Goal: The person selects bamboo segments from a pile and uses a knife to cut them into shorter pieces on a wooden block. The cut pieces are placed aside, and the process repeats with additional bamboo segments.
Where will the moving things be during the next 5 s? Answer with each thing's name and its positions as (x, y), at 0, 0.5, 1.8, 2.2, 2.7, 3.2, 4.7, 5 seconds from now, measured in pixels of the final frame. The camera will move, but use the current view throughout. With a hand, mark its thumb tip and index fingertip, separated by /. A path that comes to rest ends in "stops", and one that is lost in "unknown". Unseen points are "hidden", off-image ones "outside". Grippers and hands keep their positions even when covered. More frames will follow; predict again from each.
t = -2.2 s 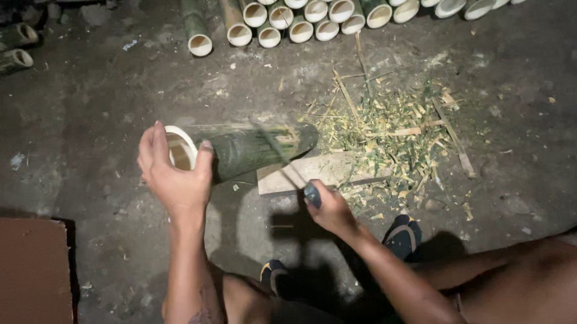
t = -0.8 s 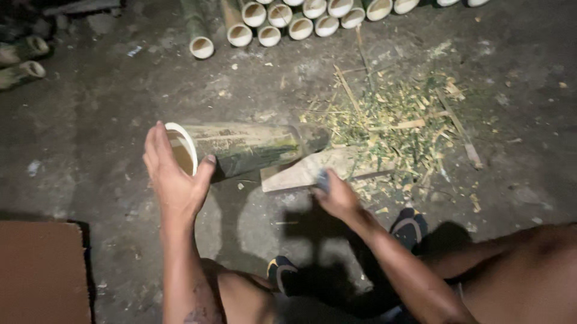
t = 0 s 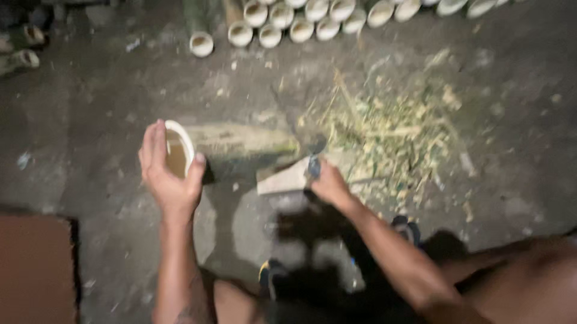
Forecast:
shaved bamboo segment: (242, 148) (242, 144) (246, 150) (249, 145) (263, 149) (262, 144) (246, 143) (248, 151)
blue-handled knife: (300, 142) (300, 135) (308, 159) (317, 151) (340, 158) (313, 146) (310, 135) (296, 160)
left hand: (204, 151)/(163, 117) (201, 152)/(163, 119) (196, 151)/(154, 128) (199, 149)/(162, 133) (220, 165)/(176, 128) (227, 153)/(185, 119) (215, 149)/(169, 129) (215, 149)/(165, 131)
right hand: (306, 175)/(310, 161) (316, 175)/(317, 159) (320, 181)/(322, 167) (328, 186)/(334, 174) (347, 189)/(348, 171) (320, 178)/(322, 167) (320, 183)/(325, 170) (318, 189)/(321, 174)

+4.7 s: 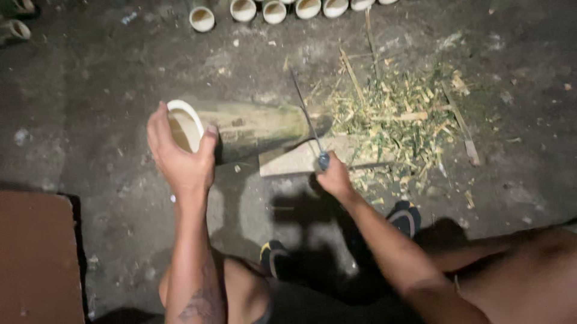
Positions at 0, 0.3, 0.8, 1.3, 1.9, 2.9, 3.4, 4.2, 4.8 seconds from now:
shaved bamboo segment: (245, 129) (247, 137) (242, 130) (255, 120) (314, 48) (355, 64) (361, 38) outside outside
blue-handled knife: (310, 124) (294, 149) (343, 144) (370, 59) stops
green bamboo segment: hidden hidden hidden hidden hidden outside outside outside (399, 18)
left hand: (213, 134)/(165, 110) (212, 134)/(161, 112) (192, 123)/(146, 108) (226, 110)/(185, 108) (294, 65)/(290, 66) (346, 87)/(343, 89) (359, 69)/(349, 57) outside/(352, 1) outside
right hand: (317, 174)/(323, 161) (315, 180)/(318, 165) (343, 171)/(351, 160) (317, 124)/(307, 138) (329, 43)/(316, 52) (392, 10)/(393, 11) outside outside (402, 95)/(406, 91)

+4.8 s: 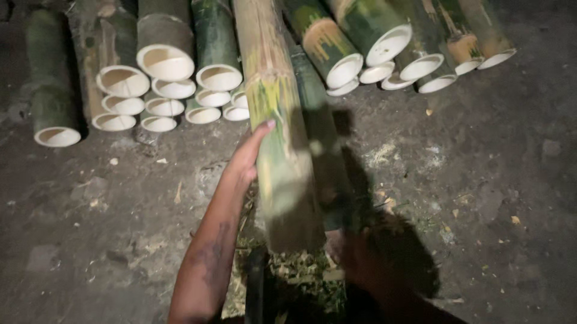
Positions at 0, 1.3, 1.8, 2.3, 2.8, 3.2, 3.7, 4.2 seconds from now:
shaved bamboo segment: (278, 117) (303, 61) (369, 66) (353, 80) hidden hidden hidden hidden
green bamboo segment: (322, 144) (283, 236) (304, 230) (328, 224) (339, 199) (340, 210) (243, 290) outside
left hand: (273, 124)/(284, 125) (302, 43)/(306, 49) (375, 25)/(340, 3) (335, 138)/(322, 116) (297, 220)/(290, 204) (253, 251)/(251, 234) outside outside
right hand: (338, 242)/(343, 234) (336, 219)/(350, 200) (338, 207)/(359, 186) (319, 234)/(338, 202) (338, 245)/(366, 207) (344, 226)/(352, 212) (249, 312)/(246, 305) (255, 310)/outside

